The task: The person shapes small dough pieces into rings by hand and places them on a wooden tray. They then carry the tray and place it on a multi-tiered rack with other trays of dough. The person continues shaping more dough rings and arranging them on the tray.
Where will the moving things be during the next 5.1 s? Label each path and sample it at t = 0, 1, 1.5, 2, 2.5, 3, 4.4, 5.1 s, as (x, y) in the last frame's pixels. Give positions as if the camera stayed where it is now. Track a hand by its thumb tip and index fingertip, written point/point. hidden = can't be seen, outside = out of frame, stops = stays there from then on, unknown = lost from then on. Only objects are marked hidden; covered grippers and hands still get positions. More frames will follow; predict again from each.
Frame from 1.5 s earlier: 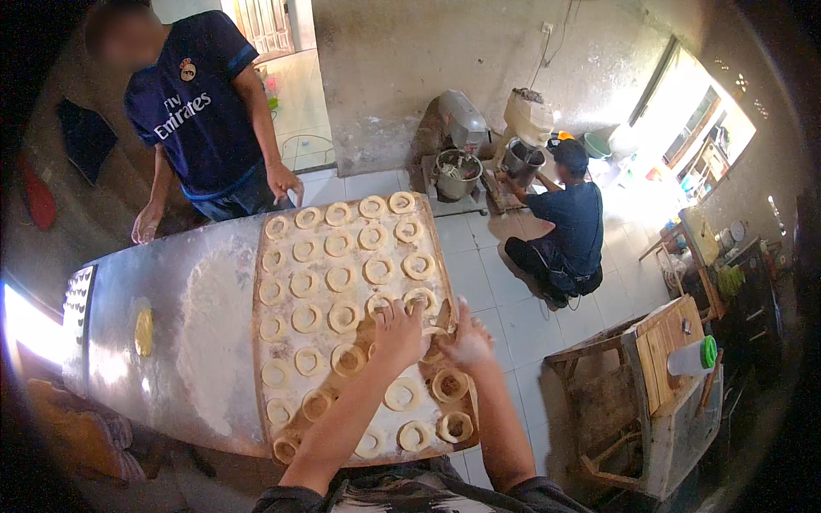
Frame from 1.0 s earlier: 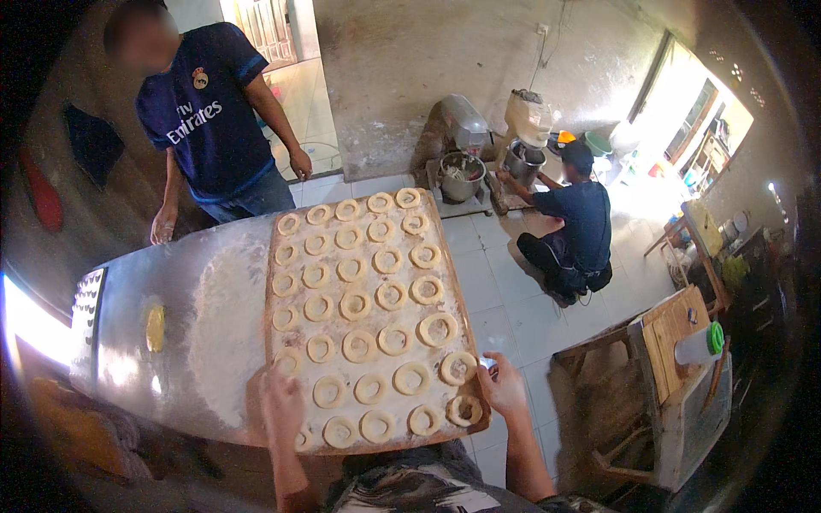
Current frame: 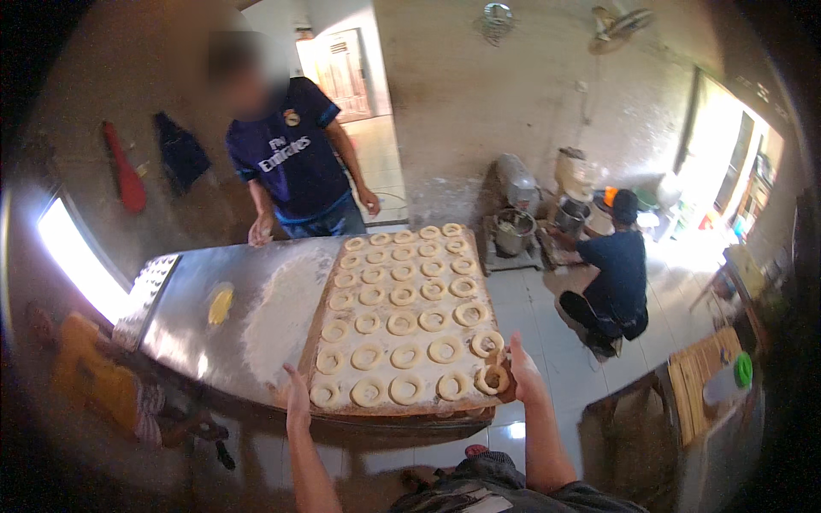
wooden tray of dough rings: (403, 314) (460, 314) (424, 480) outside hidden hidden hidden hidden
left hand: (287, 366)/(303, 371) outside/(599, 449) (706, 472)/(684, 420) (677, 487)/outside unknown
right hand: (518, 335)/(492, 344) (616, 237)/(577, 273) (553, 440)/(528, 465) outside outside unknown

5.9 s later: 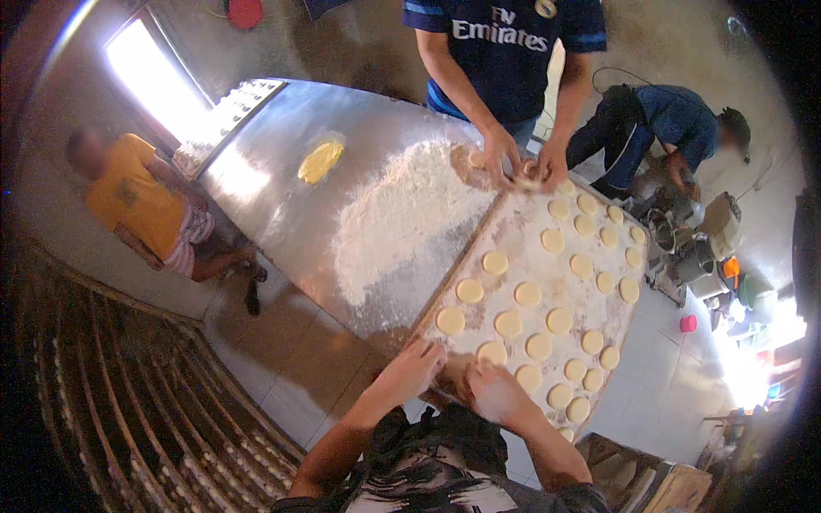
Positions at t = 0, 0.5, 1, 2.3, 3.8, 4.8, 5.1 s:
dough piece shaped into a ring: (472, 378) (366, 222) (335, 209) (454, 386) (422, 344) hidden hidden
round dough disc: (426, 359) (343, 216) (349, 231) stops
left hand: (442, 371)/(442, 355) (359, 223)/(360, 213) (357, 254)/(360, 250) (440, 342)/(456, 331) (439, 335)/(441, 297) (358, 266)/(360, 252) (370, 242)/(374, 234)
right hand: (474, 391)/(475, 382) (386, 257)/(392, 244) (365, 261)/(380, 255) (478, 372)/(473, 347) (449, 354)/(485, 344) (397, 245)/(405, 234) (384, 245)/(395, 239)

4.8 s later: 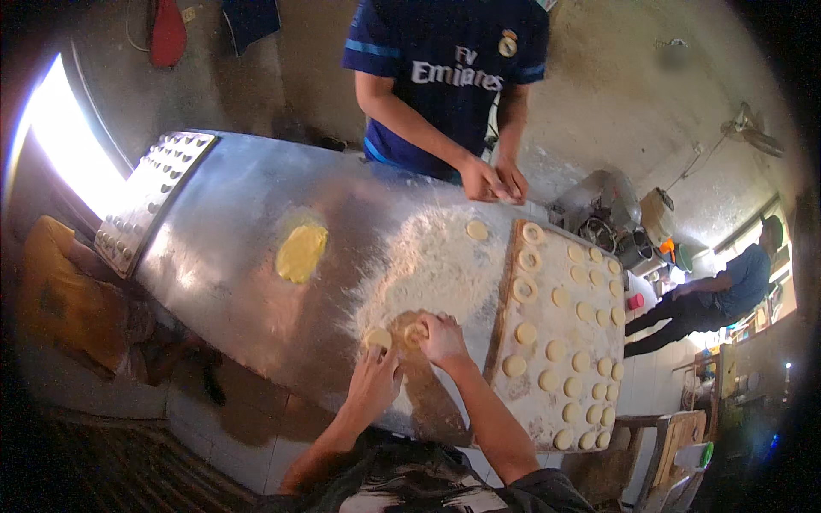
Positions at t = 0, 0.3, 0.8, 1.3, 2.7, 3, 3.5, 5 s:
round dough disc: (377, 340) (382, 346) (391, 356) (399, 366) stops
dough piece shaped into a ring: (416, 333) (413, 332) (433, 327) (487, 369) (535, 435) stops
round dough disc: hidden hidden hidden hidden (506, 362) (504, 355) (387, 303) (412, 320)
dough piece shaped into a ring: hidden hidden hidden hidden (542, 377) (546, 372) (438, 327) (506, 363)
left hand: (398, 369)/(394, 354) (409, 344)/(407, 332) (432, 336)/(432, 313) (466, 341)/(464, 338) (527, 427)/(536, 392) (510, 361)/(504, 343) (400, 311)/(399, 294) (495, 354)/(494, 340)
right hand: (419, 331)/(426, 318) (418, 341)/(425, 330) (447, 338)/(444, 310) (522, 346)/(491, 319) (530, 430)/(556, 409) (544, 377)/(552, 373) (433, 328)/(445, 317) (491, 364)/(497, 347)

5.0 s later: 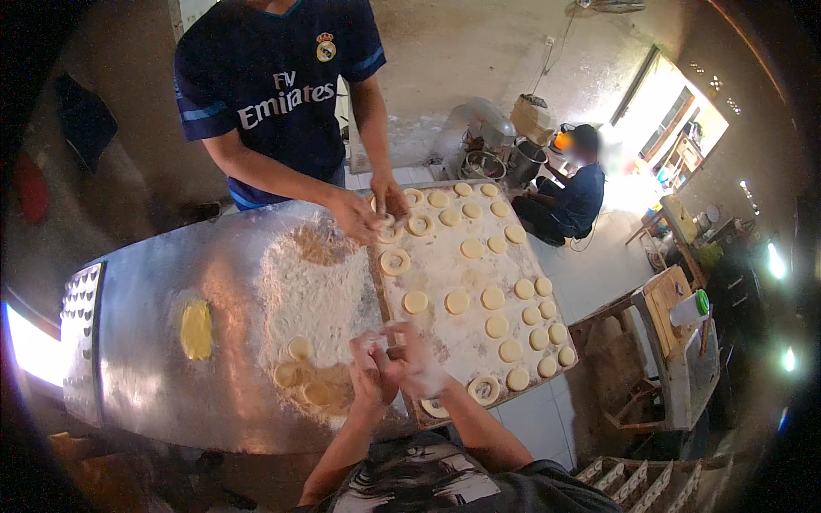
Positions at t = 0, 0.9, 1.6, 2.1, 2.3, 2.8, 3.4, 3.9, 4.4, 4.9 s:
dough piece shaped into a ring: (382, 353) (431, 360) stops
round dough disc: hidden (413, 302) (411, 302) (300, 358) (297, 358) (323, 367) stops
dough piece shaped into a ring: hidden (454, 302) (458, 301) (313, 324) (310, 326) (289, 344) (293, 345) (407, 345) (445, 326) (412, 320)
left hand: (380, 345)/(373, 332) (397, 331)/(364, 323) (421, 307)/(406, 292) (314, 362)/(304, 350) (299, 353)/(293, 348) (299, 349)/(295, 340) (295, 349)/(293, 341) (379, 333)/(380, 331) (415, 321)/(413, 319) (394, 307)/(362, 296)
right hand: (381, 357)/(386, 335) (426, 338)/(438, 310) (461, 301)/(468, 291) (318, 314)/(319, 298) (317, 330)/(320, 316) (306, 344)/(308, 315) (318, 342)/(312, 319) (424, 312)/(395, 297) (456, 294)/(438, 285) (407, 308)/(420, 274)

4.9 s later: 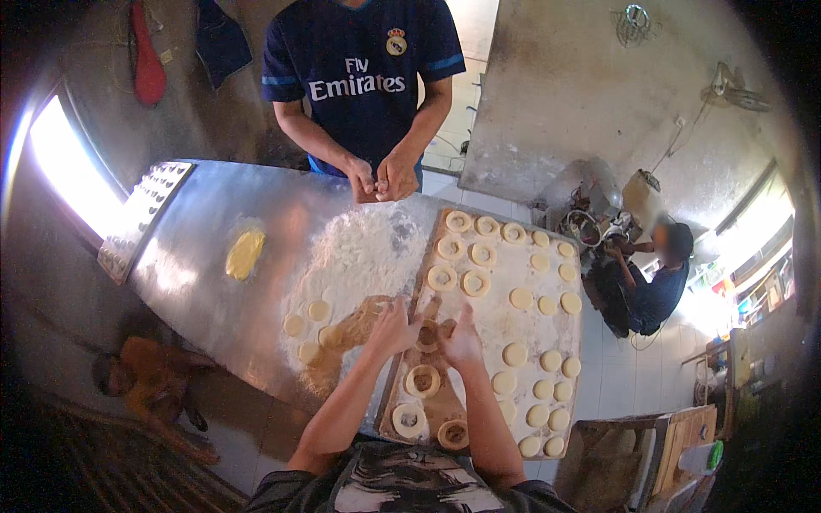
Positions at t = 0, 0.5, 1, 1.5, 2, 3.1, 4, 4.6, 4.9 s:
round dough disc: hidden hidden (466, 327) (338, 296) hidden (341, 309) stops
dough piece shaped into a ring: hidden hidden (476, 358) (371, 285) (333, 284) (447, 366) (458, 394) stops
dough piece shaped into a ring: hidden hidden hidden hidden hidden hidden hidden (492, 441) (519, 421)
left hand: (422, 318)/(400, 295) (454, 334)/(445, 304) (464, 337)/(469, 316) (344, 300)/(341, 289) (335, 294)/(329, 272) (430, 335)/(433, 339) (466, 358)/(457, 330) (502, 415)/(508, 398) (497, 401)/(506, 390)
right hand: (434, 325)/(463, 300) (474, 354)/(479, 350) (474, 364)/(486, 352) (376, 289)/(384, 285) (343, 286)/(356, 262) (487, 347)/(454, 322) (471, 369)/(504, 349) (496, 444)/(508, 446) (514, 416)/(529, 406)

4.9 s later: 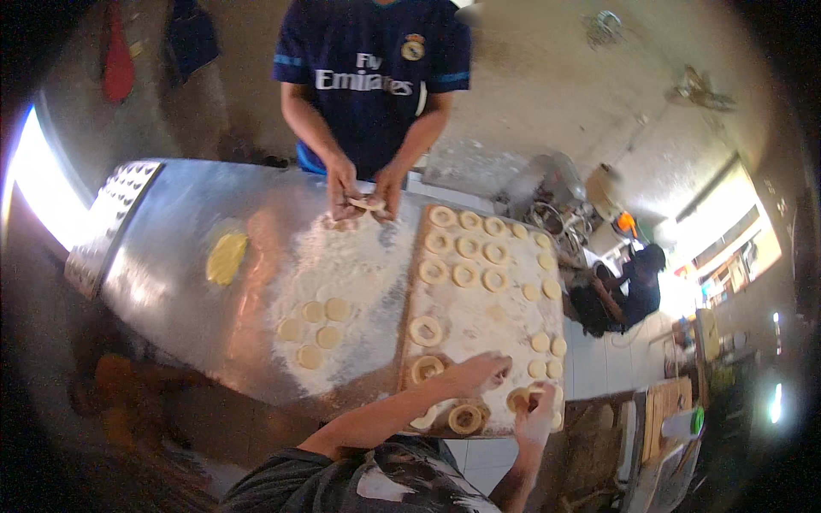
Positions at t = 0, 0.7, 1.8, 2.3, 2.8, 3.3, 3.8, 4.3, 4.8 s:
round dough disc: (500, 373) (350, 350) stops
dough piece shaped into a ring: (520, 400) (351, 288) (362, 315) (438, 348) (465, 340) (483, 335) (463, 331) (461, 341) (462, 343)
left hand: (496, 384)/(503, 373) (343, 297)/(340, 289) (352, 312)/(352, 294) (418, 335)/(414, 319) (455, 341)/(455, 328) (478, 326)/(471, 308) (446, 337)/(450, 302) (436, 338)/(441, 306) (407, 352)/(418, 336)
right hand: (515, 396)/(527, 385) (361, 294)/(370, 280) (368, 321)/(368, 300) (473, 319)/(435, 310) (478, 332)/(459, 324) (488, 318)/(473, 311) (454, 341)/(468, 316) (455, 345)/(467, 323) (434, 360)/(437, 338)

